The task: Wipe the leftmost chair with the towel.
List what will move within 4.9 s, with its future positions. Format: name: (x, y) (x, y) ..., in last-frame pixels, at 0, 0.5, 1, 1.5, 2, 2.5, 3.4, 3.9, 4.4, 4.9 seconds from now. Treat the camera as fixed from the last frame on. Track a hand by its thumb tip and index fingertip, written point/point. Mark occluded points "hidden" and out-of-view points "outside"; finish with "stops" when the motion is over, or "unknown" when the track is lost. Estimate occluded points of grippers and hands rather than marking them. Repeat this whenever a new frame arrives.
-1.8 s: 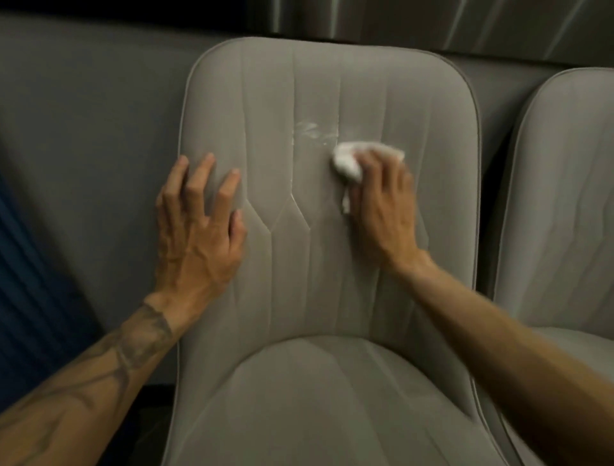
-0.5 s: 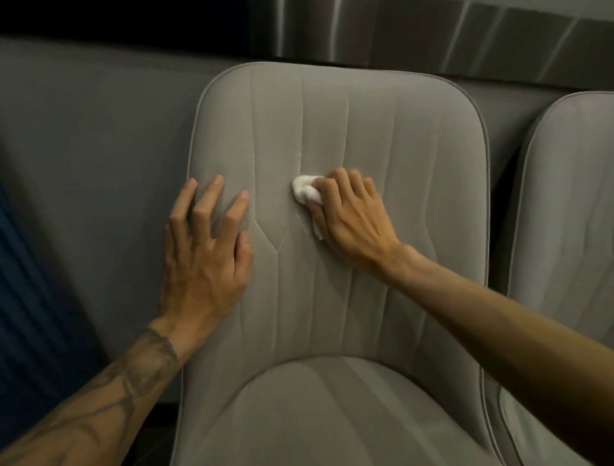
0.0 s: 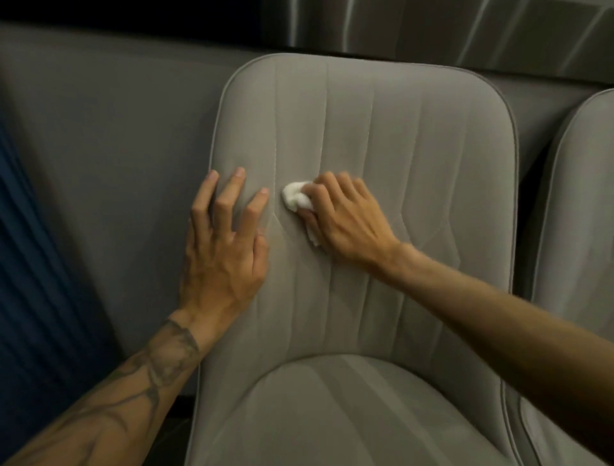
small white towel: (298, 198) (318, 215) (352, 277) (379, 259) (364, 194) (307, 106) (254, 111) (220, 209) (206, 288) (214, 385)
left hand: (252, 228)/(257, 190) (248, 228)/(254, 191) (250, 226)/(256, 190) (249, 227)/(257, 191) (249, 227)/(259, 190) (248, 226)/(228, 176) (237, 254)/(209, 212) (237, 282)/(198, 242) (226, 347)/(206, 301) (209, 427)/(190, 372)
right hand: (304, 201)/(313, 193) (325, 220)/(332, 210) (361, 283)/(363, 270) (381, 269)/(382, 258) (367, 201)/(376, 197) (312, 114)/(325, 117) (254, 124)/(269, 123) (228, 218)/(240, 212) (211, 295)/(222, 282) (216, 394)/(227, 387)

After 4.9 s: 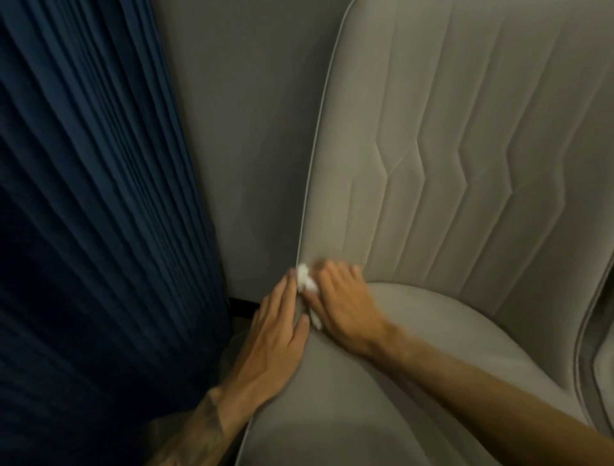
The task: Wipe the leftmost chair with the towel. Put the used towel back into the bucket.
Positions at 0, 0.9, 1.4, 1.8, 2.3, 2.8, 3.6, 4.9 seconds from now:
small white towel: (306, 282) (274, 414) outside (249, 460) outside (349, 379) hidden hidden
left hand: (302, 309)/(290, 267) (263, 412)/(255, 366) (242, 418)/(256, 382) (218, 433)/(237, 405) (232, 459)/(239, 426) (294, 409)/(296, 363) unknown
right hand: (309, 287)/(315, 286) (281, 417)/(291, 420) outside outside/(272, 460) outside (351, 375)/(363, 381) unknown

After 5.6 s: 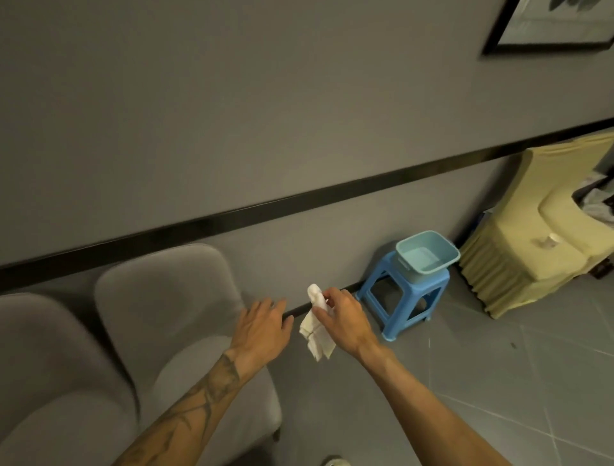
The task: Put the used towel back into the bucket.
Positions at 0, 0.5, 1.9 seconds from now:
small white towel: (316, 327) (420, 263) (410, 262)
left hand: (289, 314)/(283, 305) (391, 253)/(379, 244) (398, 258)/(389, 256)
right hand: (315, 306)/(319, 304) (416, 247)/(418, 247) (407, 255)/(406, 254)

